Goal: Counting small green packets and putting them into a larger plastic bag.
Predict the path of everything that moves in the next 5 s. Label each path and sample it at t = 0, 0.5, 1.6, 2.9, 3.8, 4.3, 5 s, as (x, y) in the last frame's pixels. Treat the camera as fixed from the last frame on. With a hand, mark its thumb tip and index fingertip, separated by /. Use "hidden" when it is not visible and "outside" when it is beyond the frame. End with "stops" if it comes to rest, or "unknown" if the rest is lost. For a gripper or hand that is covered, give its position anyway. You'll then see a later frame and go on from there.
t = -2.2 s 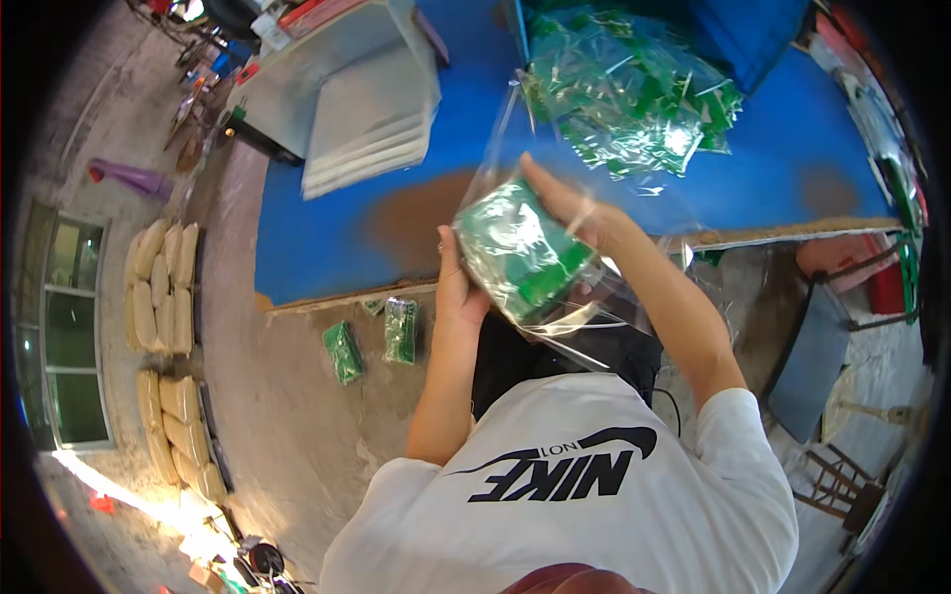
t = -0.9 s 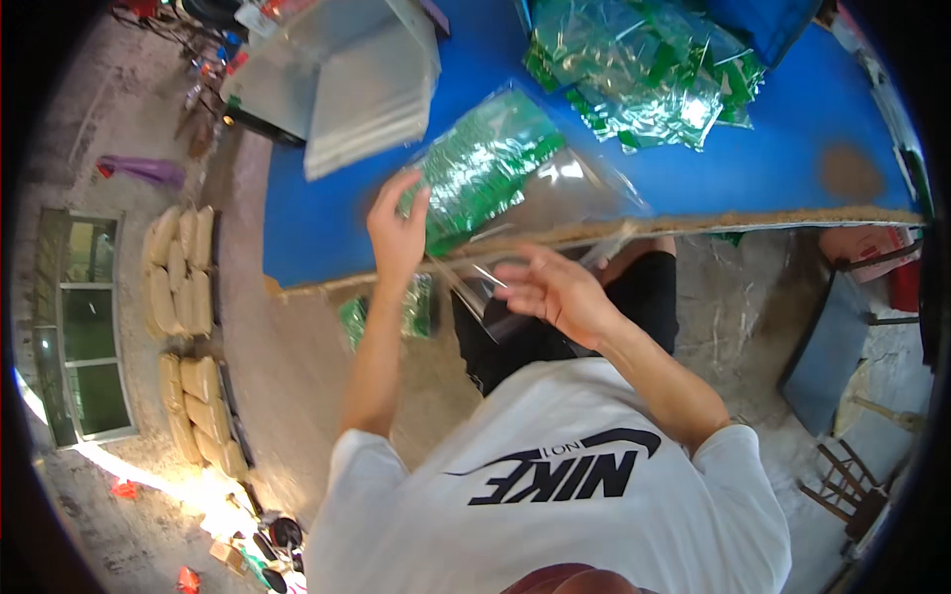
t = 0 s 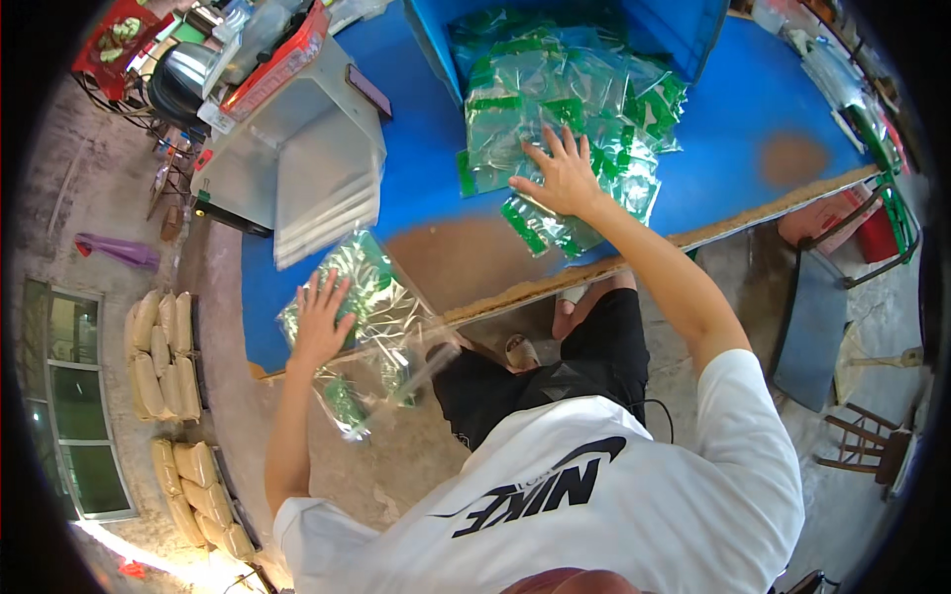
stack of small green packets: hidden (471, 268) (484, 307) (493, 308) (469, 318) (475, 313) (474, 323)
left hand: (354, 314)/(347, 278) (482, 330)/(494, 324) (490, 330)/(487, 311) (495, 329)/(499, 312) (480, 345)/(478, 325) (479, 340)/(479, 321) (474, 351)/(475, 329)
right hand: (514, 181)/(527, 141) (497, 308)/(488, 272) (519, 292)/(522, 256) (539, 222)/(547, 186) (489, 285)/(482, 273) (476, 248)/(473, 234) (487, 203)/(489, 186)

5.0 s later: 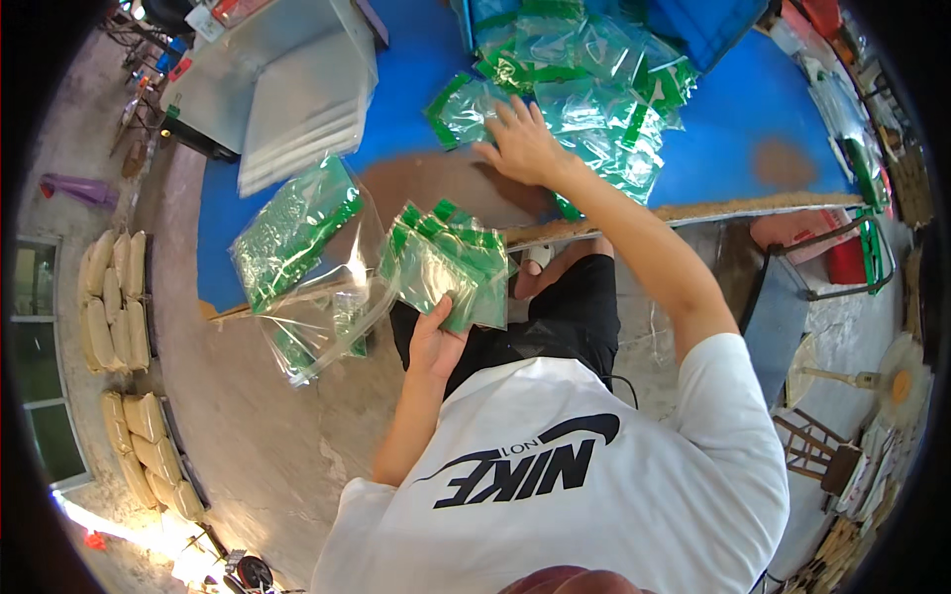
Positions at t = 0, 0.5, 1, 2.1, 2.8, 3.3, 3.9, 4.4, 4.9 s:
stack of small green packets: (446, 267) (434, 270) (427, 205) (392, 225) (439, 255) (460, 260) (440, 281) (449, 271) (458, 264)
left hand: (444, 298)/(445, 275) (429, 302)/(436, 283) (451, 248)/(429, 215) (407, 258)/(395, 231) (439, 278)/(441, 262) (460, 290)/(460, 269) (436, 314)/(447, 284) (451, 304)/(458, 281) (452, 301)/(463, 275)
right hand: (479, 141)/(483, 125) (462, 162)/(459, 136) (468, 257)/(491, 139) (540, 215)/(539, 133) (534, 94)/(570, 70) (527, 162)/(531, 140) (535, 275)/(516, 252) (512, 247)/(500, 214) (525, 262)/(515, 223)

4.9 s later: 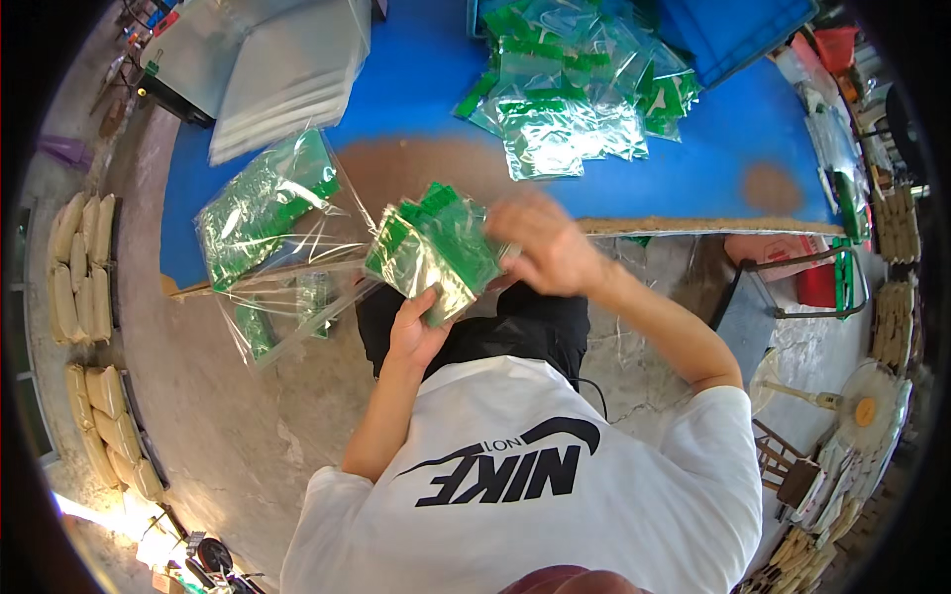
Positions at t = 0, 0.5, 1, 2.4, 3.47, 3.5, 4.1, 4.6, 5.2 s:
stack of small green packets: (434, 252) (450, 252) (431, 246) (431, 248) (452, 241) (449, 239) (449, 164) (430, 164) (428, 164)
left hand: (426, 291)/(438, 265) (437, 292)/(450, 262) (421, 300)/(435, 265) (410, 305)/(418, 270) (429, 293)/(442, 263) (429, 293)/(442, 263) (457, 220)/(423, 143) (451, 200)/(380, 119) (398, 129)/(385, 79)
right hand: (506, 257)/(499, 216) (548, 206)/(557, 164) (506, 231)/(499, 191) (518, 149)/(526, 134) (541, 222)/(539, 189) (538, 218)/(532, 188) (471, 219)/(482, 110) (447, 213)/(462, 133) (445, 202)/(466, 141)

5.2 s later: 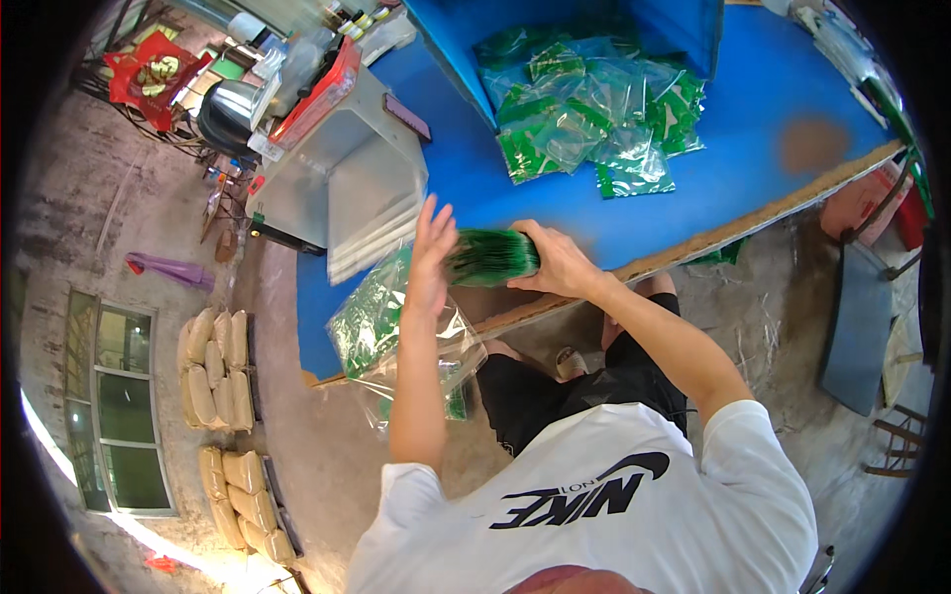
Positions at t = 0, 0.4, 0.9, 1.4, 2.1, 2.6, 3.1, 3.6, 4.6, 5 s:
large clear plastic bag of green packets: (389, 330) (389, 330) (389, 330) (389, 330) (389, 330) (389, 330) (389, 330) (401, 335) (431, 300) (450, 298)
stack of small green packets: (490, 257) (487, 255) (485, 253) (495, 257) (509, 297) (526, 339) (521, 245) (526, 231) (411, 272) (416, 286)
left hand: (455, 237)/(438, 199) (474, 231)/(470, 192) (455, 230)/(454, 208) (519, 277)/(496, 241) (531, 334)/(515, 287) (497, 358)/(483, 293) (439, 383)/(401, 347) (394, 376)/(389, 370) (396, 296)/(387, 290) (362, 295)/(374, 282)
right hand: (515, 283)/(515, 229) (510, 284)/(514, 230) (509, 284)/(514, 230) (519, 288)/(513, 225) (555, 266)/(539, 280) (551, 350)/(549, 292) (536, 284)/(557, 200) (532, 260)/(554, 190) (414, 288)/(446, 251) (407, 274)/(458, 246)

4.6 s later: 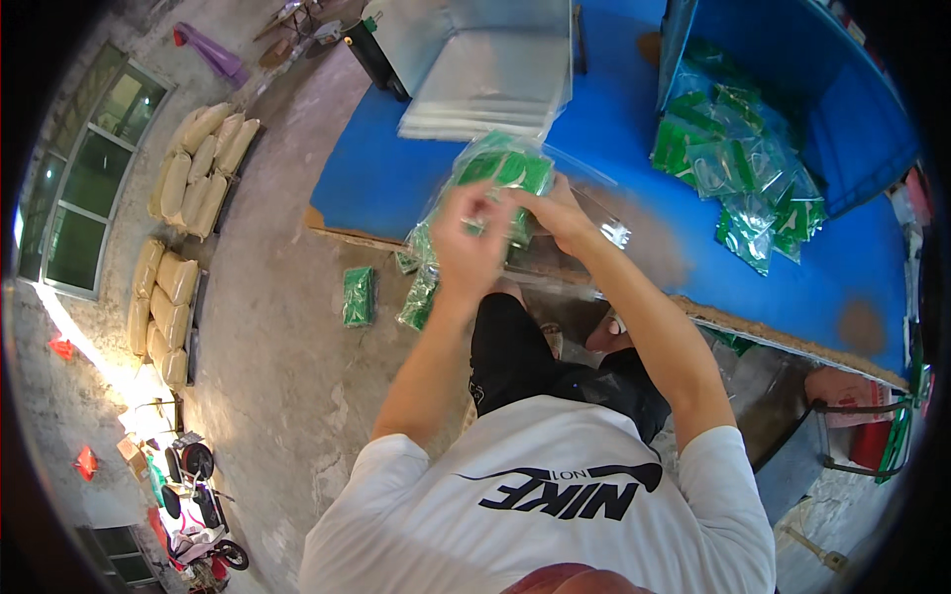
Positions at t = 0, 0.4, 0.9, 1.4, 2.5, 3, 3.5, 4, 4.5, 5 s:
large clear plastic bag of green packets: (513, 215) (517, 223) (551, 217) (560, 235) (434, 212) stops
stack of small green packets: (502, 175) (494, 191) (520, 194) (534, 207) (437, 175) stops
stack of small green packets: hidden hidden hidden hidden hidden (615, 225) (570, 280) (552, 271) (557, 273) (560, 280)
left hand: (492, 191)/(483, 178) (431, 166)/(443, 160) (464, 175)/(467, 157) (500, 228)/(506, 166) (529, 286)/(532, 269) (578, 282)/(545, 242) (571, 304)/(569, 296) (558, 296)/(554, 281) (558, 297)/(560, 284) (563, 305)/(567, 289)
right hand: (504, 194)/(541, 177) (500, 175)/(554, 181) (520, 208)/(577, 180) (570, 281)/(584, 237) (609, 254)/(637, 200) (632, 255)/(628, 237) (611, 297)/(610, 274) (620, 268)/(618, 246) (615, 294)/(610, 270) (621, 286)/(618, 259)

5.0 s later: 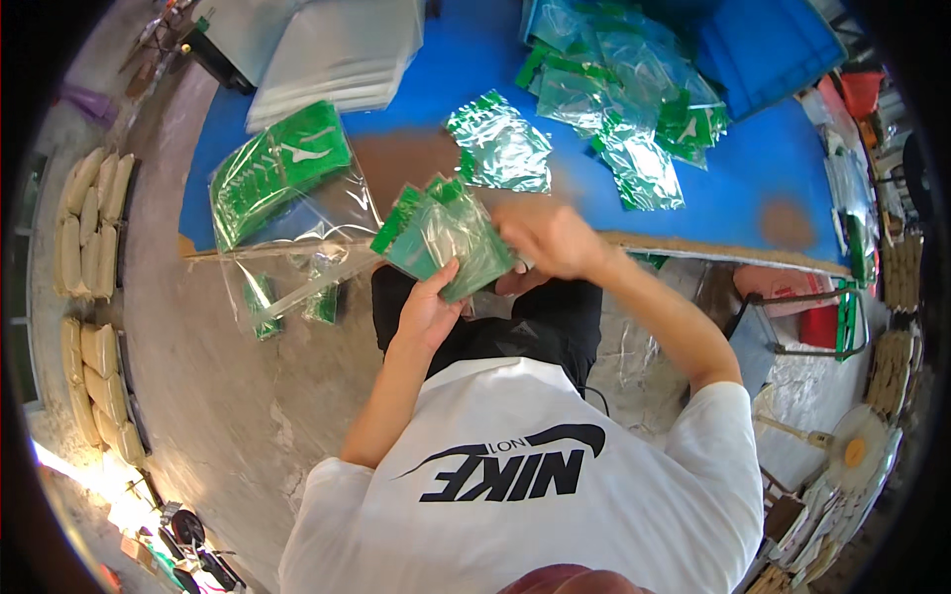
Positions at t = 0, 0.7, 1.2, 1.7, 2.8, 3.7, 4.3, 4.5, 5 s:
stack of small green packets: (443, 238) (445, 239) (448, 240) (445, 241) (460, 247) (442, 243) (456, 236) (444, 245) (450, 253)
left hand: (452, 263)/(453, 244) (455, 264)/(459, 247) (450, 276)/(447, 252) (450, 274)/(456, 250) (457, 281)/(463, 257) (437, 288)/(442, 255) (454, 284)/(458, 254) (439, 286)/(446, 252) (440, 284)/(451, 259)
right hand: (508, 228)/(499, 201) (514, 200)/(509, 173) (539, 119)/(548, 99) (614, 179)/(628, 157) (590, 152)/(599, 136) (541, 219)/(539, 180) (516, 212)/(511, 193) (528, 149)/(532, 124) (569, 148)/(588, 125)

